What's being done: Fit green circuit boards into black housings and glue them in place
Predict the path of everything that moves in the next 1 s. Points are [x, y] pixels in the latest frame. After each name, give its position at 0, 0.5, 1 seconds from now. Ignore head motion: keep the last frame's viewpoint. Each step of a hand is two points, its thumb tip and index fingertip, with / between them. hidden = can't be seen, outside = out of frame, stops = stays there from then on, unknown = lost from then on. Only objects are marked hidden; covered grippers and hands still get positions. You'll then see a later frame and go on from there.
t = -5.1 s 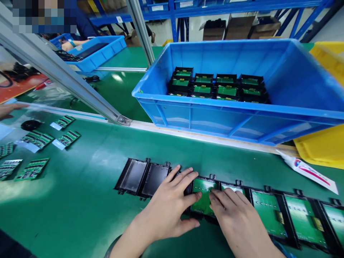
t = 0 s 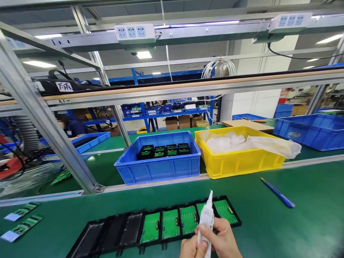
white glue tube: [206, 224] [198, 226] [199, 224]
right hand: [199, 226]/[196, 236] [190, 249]/[191, 251] [200, 239]/[201, 256]

